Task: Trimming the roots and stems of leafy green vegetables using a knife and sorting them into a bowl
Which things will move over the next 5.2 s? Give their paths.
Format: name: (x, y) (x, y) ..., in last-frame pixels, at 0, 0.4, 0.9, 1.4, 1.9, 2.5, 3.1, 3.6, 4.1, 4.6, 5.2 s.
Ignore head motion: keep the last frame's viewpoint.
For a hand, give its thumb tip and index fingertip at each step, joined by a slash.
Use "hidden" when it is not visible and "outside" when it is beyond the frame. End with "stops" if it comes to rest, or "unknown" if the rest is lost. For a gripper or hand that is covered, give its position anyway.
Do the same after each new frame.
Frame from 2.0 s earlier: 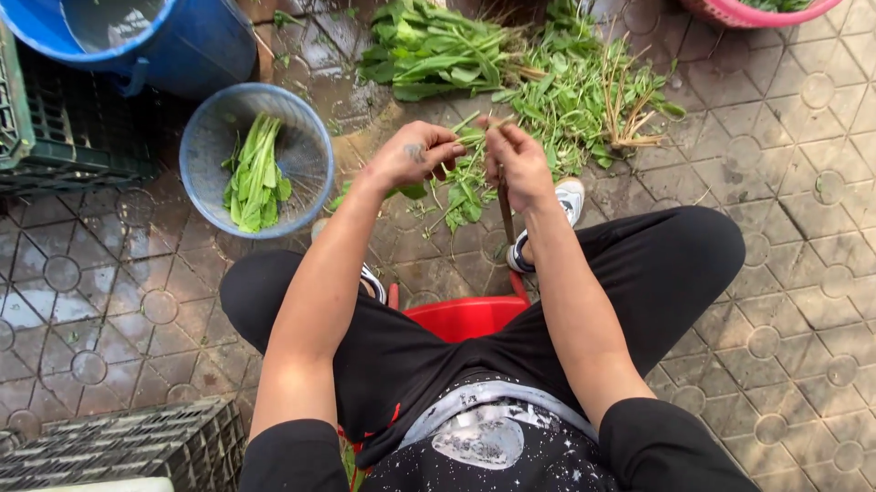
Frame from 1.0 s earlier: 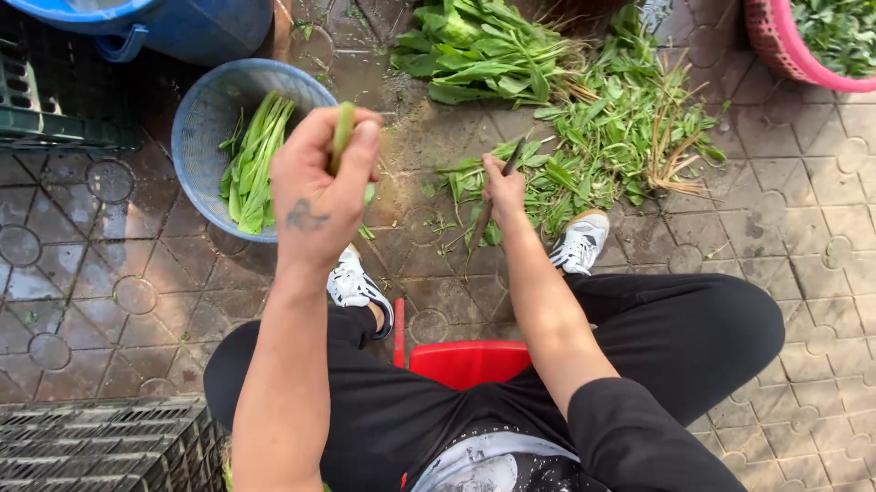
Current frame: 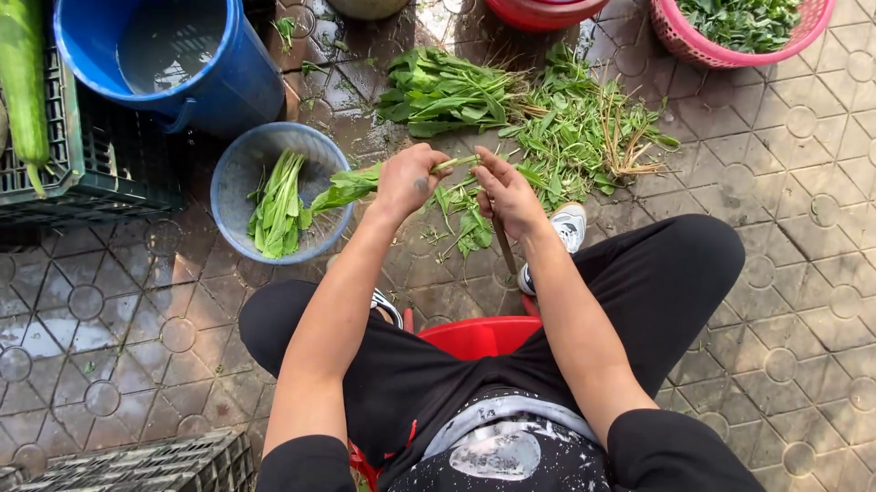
knife: (498, 230) (521, 194) (475, 216) (450, 224) (470, 233) (491, 211) (522, 187) (494, 206) (539, 199) (414, 273) (571, 187)
handful of leafy green stalks: (367, 182) (423, 202) (392, 219) (421, 221) (387, 167) (367, 159) (362, 157) (414, 216) (389, 212) (254, 173) (299, 138)
loose leaf trimmings: (468, 216) (468, 216) (468, 216) (468, 216) (468, 216) (468, 216) (468, 216) (468, 216) (468, 216) (468, 216) (541, 195)
left hand: (451, 169)/(450, 170) (465, 153)/(462, 160) (387, 147)/(402, 147) (398, 164)/(415, 153) (372, 124)/(391, 135) (341, 112)/(361, 116) (350, 109)/(370, 113) (449, 163)/(448, 160) (407, 146)/(415, 148) (222, 125)/(238, 129) (263, 81)/(279, 88)
right hand: (480, 167)/(475, 157) (502, 148)/(509, 143) (445, 194)/(449, 185) (421, 202)/(421, 195) (455, 210)/(463, 198) (480, 202)/(481, 203) (493, 187)/(492, 188) (465, 180)/(473, 176) (564, 155)/(561, 169) (397, 272)/(380, 258) (574, 191)/(565, 189)

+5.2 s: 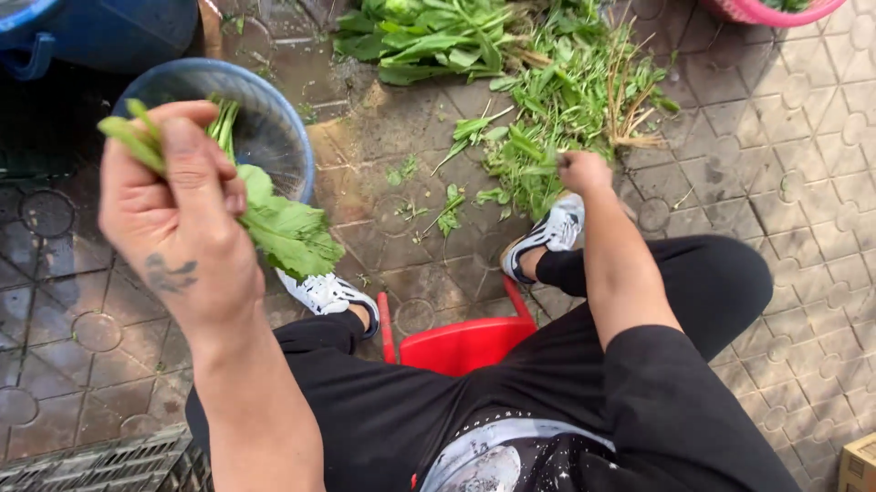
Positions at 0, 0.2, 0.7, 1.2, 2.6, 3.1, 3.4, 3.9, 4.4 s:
knife: (563, 163) (575, 117) (524, 26) (471, 172) (484, 180) (503, 205) (503, 217) (489, 241) (486, 231)
handful of leafy green stalks: (257, 208) (330, 185) (320, 172) (383, 182) (295, 206) (389, 237) (315, 220) (396, 226) (403, 223)
large bunch of leafy greens with roots: (431, 38) (431, 38) outside (421, 108) (429, 161) stops
loose leaf trimmings: (527, 167) (538, 151) (546, 140) stops
left hand: (181, 120)/(211, 122) (291, 102)/(313, 103) (321, 163)/(329, 163) (375, 144)/(384, 138) (412, 152)/(399, 154) (455, 212)/(450, 199) (419, 193)/(415, 181) (444, 193)/(441, 183) (461, 199)/(460, 188)
right hand: (566, 169)/(555, 163) (560, 124)/(566, 113) (448, 48)/outside (438, 170)/(418, 143) (459, 188)/(462, 183) (476, 173)/(472, 173) (470, 189)/(468, 174) (474, 192)/(464, 159) (476, 187)/(468, 169)

